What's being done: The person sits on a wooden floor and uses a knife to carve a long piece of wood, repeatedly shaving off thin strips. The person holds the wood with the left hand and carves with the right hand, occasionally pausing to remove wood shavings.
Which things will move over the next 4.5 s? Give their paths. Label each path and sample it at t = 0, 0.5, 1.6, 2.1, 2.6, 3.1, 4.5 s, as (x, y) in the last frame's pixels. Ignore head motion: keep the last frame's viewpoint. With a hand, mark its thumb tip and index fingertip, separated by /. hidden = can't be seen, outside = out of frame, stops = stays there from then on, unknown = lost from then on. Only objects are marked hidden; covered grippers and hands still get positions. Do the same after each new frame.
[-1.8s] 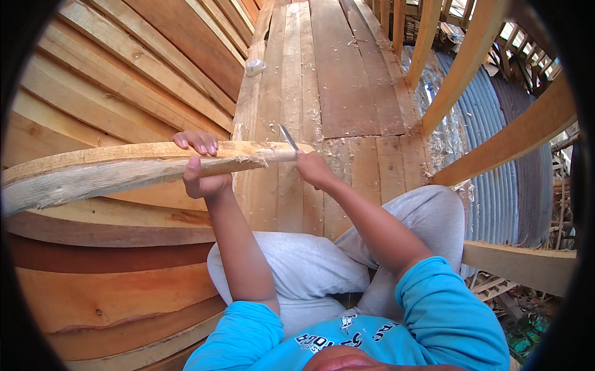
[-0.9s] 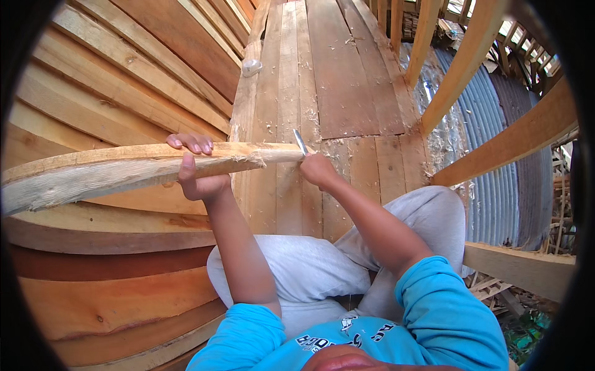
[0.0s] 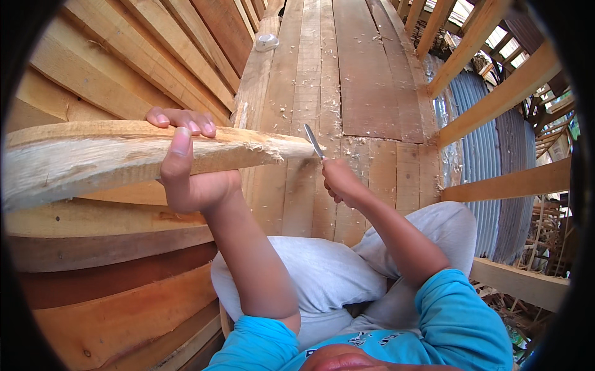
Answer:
long tapered piece of wood: (153, 150) (155, 151) (169, 140) (193, 139) (194, 145) stops
dark-handled knife: (321, 155) (335, 144) (302, 134) (325, 139) (315, 139) (322, 140) (307, 139)
left hand: (177, 142)/(163, 120) (209, 134)/(185, 115) (244, 132)/(219, 111) (262, 136)/(232, 108) (224, 141)/(204, 114) (231, 146)/(211, 116) (222, 142)/(204, 117)
right hand: (325, 158)/(329, 174) (339, 150)/(336, 165) (313, 143)/(316, 163) (330, 145)/(332, 162) (321, 146)/(324, 165) (327, 144)/(327, 160) (313, 147)/(313, 162)

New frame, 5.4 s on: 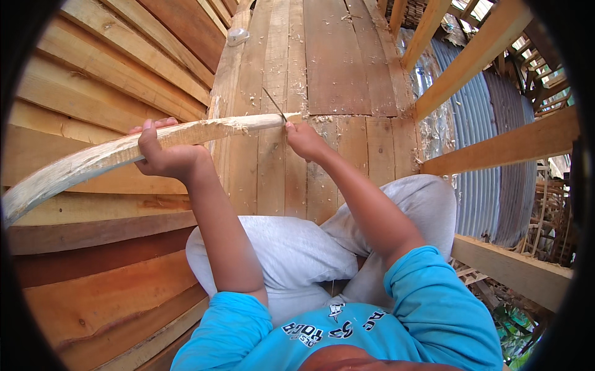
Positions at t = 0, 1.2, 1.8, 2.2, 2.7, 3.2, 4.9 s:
dark-handled knife: (284, 118) (280, 122) (256, 126) (284, 121) (279, 121) (275, 122) (293, 121)
right hand: (289, 125)/(293, 146) (280, 125)/(286, 140) (264, 131)/(271, 148) (286, 126)/(291, 143) (283, 126)/(288, 143) (278, 128)/(282, 145) (293, 126)/(296, 141)

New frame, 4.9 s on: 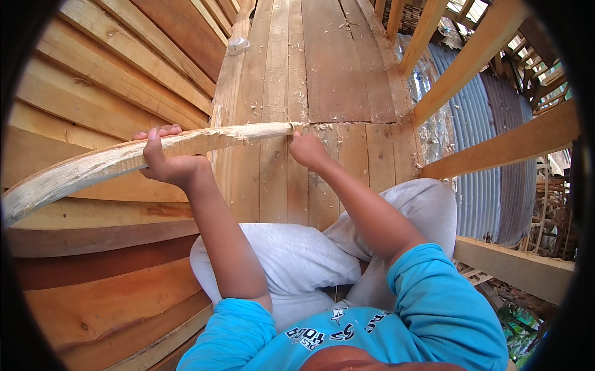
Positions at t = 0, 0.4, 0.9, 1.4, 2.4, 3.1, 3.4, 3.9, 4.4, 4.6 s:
long tapered piece of wood: (165, 146) (167, 139) (167, 144) (151, 149) (137, 163) (139, 156) (142, 151) (146, 149) (153, 148) (149, 153)
dark-handled knife: (293, 130) (309, 134) (302, 131) (295, 131) (323, 112) (346, 111) stops
left hand: (152, 130)/(146, 131) (154, 129)/(147, 130) (156, 128)/(148, 129) (164, 140)/(154, 127) (157, 154)/(143, 135) (156, 147)/(145, 132) (163, 143)/(152, 128) (160, 140)/(150, 128) (165, 141)/(156, 126) (165, 147)/(155, 128)
right hand: (293, 135)/(296, 149) (302, 139)/(305, 147) (297, 132)/(301, 147) (296, 138)/(305, 147) (342, 123)/(345, 117) (314, 128)/(320, 128) (320, 126)/(319, 127) (378, 88)/(366, 77) (336, 91)/(335, 88) (302, 123)/(303, 112)

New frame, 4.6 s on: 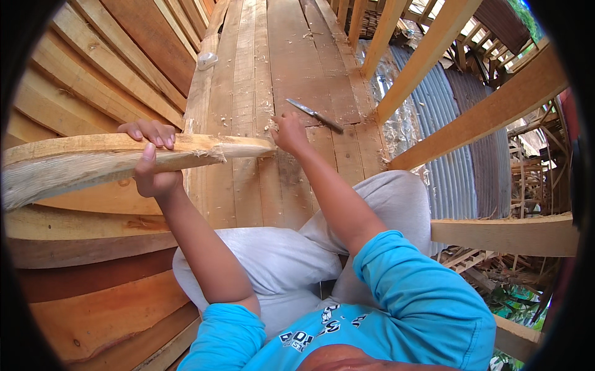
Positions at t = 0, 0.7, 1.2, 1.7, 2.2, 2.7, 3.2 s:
long tapered piece of wood: (135, 156) (126, 154) (115, 154) (124, 155) (133, 148) (124, 151) (134, 147)
right hand: (275, 130)/(275, 119) (276, 128)/(276, 126) (270, 98)/(269, 95) (269, 100)/(264, 92) (318, 118)/(305, 105) (355, 76)/(354, 53) (314, 97)/(314, 96)

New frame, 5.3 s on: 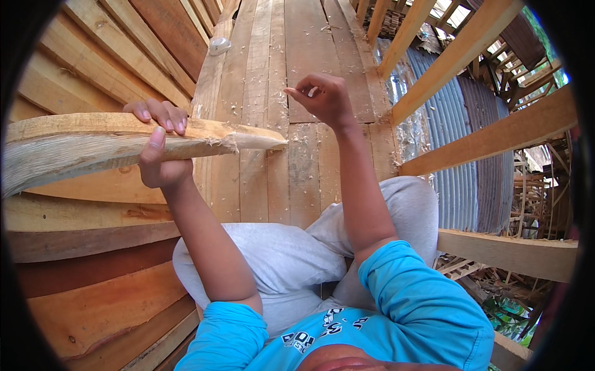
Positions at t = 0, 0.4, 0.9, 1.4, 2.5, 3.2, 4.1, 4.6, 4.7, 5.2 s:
long tapered piece of wood: (141, 138) (139, 139) (127, 134) (114, 119) (144, 137) (150, 144) (153, 144) (145, 147) (129, 147) (138, 135)
dark-handled knife: (342, 110) (342, 110) (329, 114) (277, 130) (264, 132) (277, 131) (244, 133) (253, 134) (251, 120) (251, 129)
left hand: (158, 137)/(146, 115) (156, 136)/(146, 115) (161, 123)/(148, 111) (164, 100)/(156, 106) (174, 121)/(158, 108) (130, 127)/(133, 131) (138, 123)/(137, 129) (133, 129)/(132, 134) (141, 123)/(137, 124) (163, 122)/(155, 110)
right hand: (291, 89)/(300, 89) (314, 89)/(318, 88) (338, 120)/(343, 117) (286, 131)/(293, 130) (265, 140)/(271, 156) (272, 137)/(278, 151) (244, 144)/(258, 162) (243, 140)/(255, 160) (244, 136)/(254, 156) (257, 141)/(266, 157)

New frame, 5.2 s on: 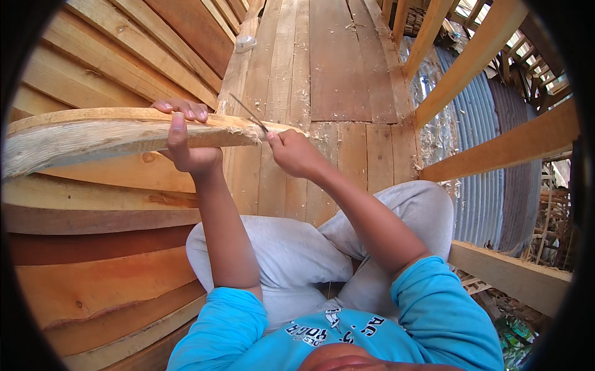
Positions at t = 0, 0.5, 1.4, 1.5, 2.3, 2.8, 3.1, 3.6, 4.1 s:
long tapered piece of wood: (153, 131) (153, 124) (146, 131) (143, 134) (141, 138) (150, 129) (153, 129) (150, 135) (163, 135)
dark-handled knife: (262, 126) (299, 130) (295, 127) (299, 127) (272, 131) (309, 130) (302, 131) (275, 133) (279, 134)
left hand: (176, 120)/(170, 108) (171, 112)/(166, 102) (159, 109)/(160, 116) (156, 112)/(159, 117) (153, 115)/(157, 121) (165, 108)/(161, 110) (169, 110)/(160, 105) (157, 122)/(154, 113) (152, 122)/(149, 119)
right hand: (275, 137)/(284, 153) (303, 134)/(307, 150) (297, 131)/(303, 147) (298, 131)/(303, 147) (278, 136)/(286, 150) (306, 133)/(314, 147) (296, 134)/(302, 151) (280, 139)/(286, 155) (286, 139)/(293, 153)

